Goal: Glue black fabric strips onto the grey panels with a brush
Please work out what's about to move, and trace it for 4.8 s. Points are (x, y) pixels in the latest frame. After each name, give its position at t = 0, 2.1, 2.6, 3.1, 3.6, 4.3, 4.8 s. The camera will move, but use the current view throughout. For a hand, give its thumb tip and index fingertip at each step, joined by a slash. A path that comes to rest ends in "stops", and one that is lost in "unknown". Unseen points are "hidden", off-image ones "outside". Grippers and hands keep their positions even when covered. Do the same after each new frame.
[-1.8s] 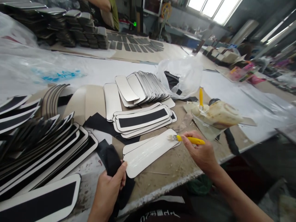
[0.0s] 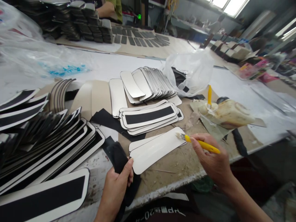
yellow-handled glue brush: (198, 142) (257, 174) (199, 161) (173, 155) (140, 153) (142, 154) (184, 136)
bunch of black fabric strips: (118, 159) hidden (140, 196) (114, 167) (118, 162) (120, 158) (120, 161)
grey rounded panel: (158, 150) (170, 159) (170, 159) (163, 152) (161, 149) (163, 148) (160, 153)
black fabric strip: hidden (228, 194) (197, 180) (183, 174) (163, 162) (161, 163) (159, 153)
right hand: (193, 141)/(192, 141) (243, 163)/(218, 161) unknown

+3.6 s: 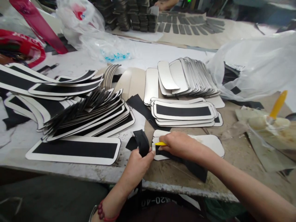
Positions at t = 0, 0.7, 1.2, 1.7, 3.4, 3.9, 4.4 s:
yellow-handled glue brush: (162, 144) (164, 145) (217, 144) (210, 139) hidden (249, 159) (240, 148)
bunch of black fabric strips: (142, 143) (145, 141) (144, 143) (148, 143) (139, 140) (133, 139) (131, 134)
grey rounded panel: (188, 147) (190, 147) (182, 151) (179, 151) (192, 145) (189, 142) (174, 138)
black fabric strip: (185, 162) (182, 162) (177, 150) (173, 150) (189, 143) (187, 141) (172, 138)
left hand: (156, 150)/(153, 156) (156, 148)/(150, 158) (157, 150)/(147, 165) (160, 150)/(150, 166) (158, 146)/(151, 149) (150, 141)/(145, 142) (152, 137)/(145, 133)
right hand: (161, 148)/(163, 146) (166, 151)/(168, 147) (212, 146)/(215, 148) (206, 143)/(210, 143) unknown

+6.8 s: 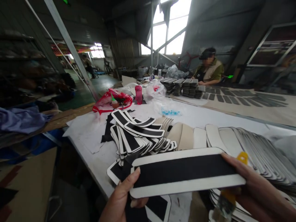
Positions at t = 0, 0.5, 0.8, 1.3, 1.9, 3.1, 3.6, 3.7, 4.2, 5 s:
bunch of black fabric strips: (127, 173) (166, 194) (187, 206) (201, 207) (198, 206) (200, 214) (200, 212) (201, 213) outside outside
grey rounded panel: (186, 172) (145, 131) stops
black fabric strip: (186, 171) (145, 131) stops

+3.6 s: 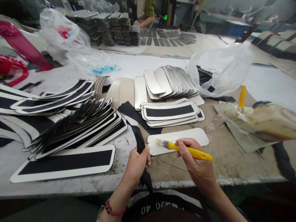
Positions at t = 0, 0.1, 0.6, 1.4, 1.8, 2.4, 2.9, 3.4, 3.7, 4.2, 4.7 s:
yellow-handled glue brush: (184, 150) (179, 149) (210, 155) (196, 155) (234, 146) (158, 139) (157, 139) (172, 143) (204, 136) (199, 135) (197, 135)
bunch of black fabric strips: (139, 141) (140, 141) (137, 150) (154, 161) (129, 159) (138, 139) (138, 138) (144, 135) (142, 138) (143, 136) (144, 136)
grey rounded panel: (178, 141) (179, 141) (180, 142) (180, 142) (180, 142) (177, 138) (177, 138) (178, 140) (174, 144) stops
black fabric strip: hidden hidden hidden (171, 156) (223, 161) (158, 144) (157, 144) (165, 144) (173, 143) stops
left hand: (151, 146)/(149, 155) (151, 146)/(149, 155) (147, 152)/(151, 156) (171, 171)/(174, 176) (144, 160)/(146, 164) (150, 143)/(146, 152) (151, 142)/(148, 150) (153, 142)/(150, 147) (153, 144)/(146, 155) (153, 143)/(146, 154) (153, 142)/(145, 157)
right hand: (179, 144)/(175, 144) (178, 143)/(174, 143) (193, 149)/(187, 155) (181, 143)/(187, 148) (205, 140)/(207, 143) (157, 141)/(159, 141) (158, 140)/(159, 140) (172, 143)/(175, 144) (199, 138)/(200, 141) (194, 138)/(198, 139) (193, 139)/(197, 140)

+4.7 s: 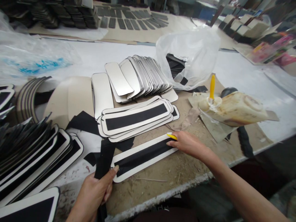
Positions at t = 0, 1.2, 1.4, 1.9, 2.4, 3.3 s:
yellow-handled glue brush: (173, 137) (184, 137) (196, 145) (206, 160) (207, 170) (206, 174)
bunch of black fabric strips: (105, 160) (104, 161) (97, 168) (84, 183) (85, 188) (82, 190)
grey rounded panel: (145, 157) (147, 155) (153, 154) (157, 160) (162, 161) (152, 163)
black fabric strip: (145, 157) (148, 153) (155, 151) (158, 155) (162, 156) (152, 159)
left hand: (119, 165)/(106, 192) (119, 166)/(108, 187) (114, 172)/(101, 196) (107, 182)/(104, 191) (104, 184)/(108, 181) (104, 183)/(106, 172)
right hand: (169, 143)/(173, 143) (175, 139)/(187, 146) (177, 142)/(190, 147) (188, 154)/(197, 160) (192, 156)/(197, 162) (188, 161)/(194, 167)

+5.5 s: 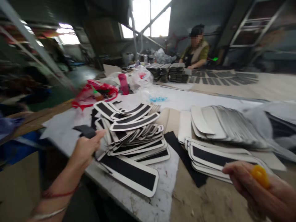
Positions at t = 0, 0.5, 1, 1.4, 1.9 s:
yellow-handled glue brush: hidden outside (285, 173) outside outside
bunch of black fabric strips: hidden hidden hidden (182, 160) (198, 165)
stack of black-striped panels: (222, 162) (222, 162) (218, 165) (231, 182) (237, 188)

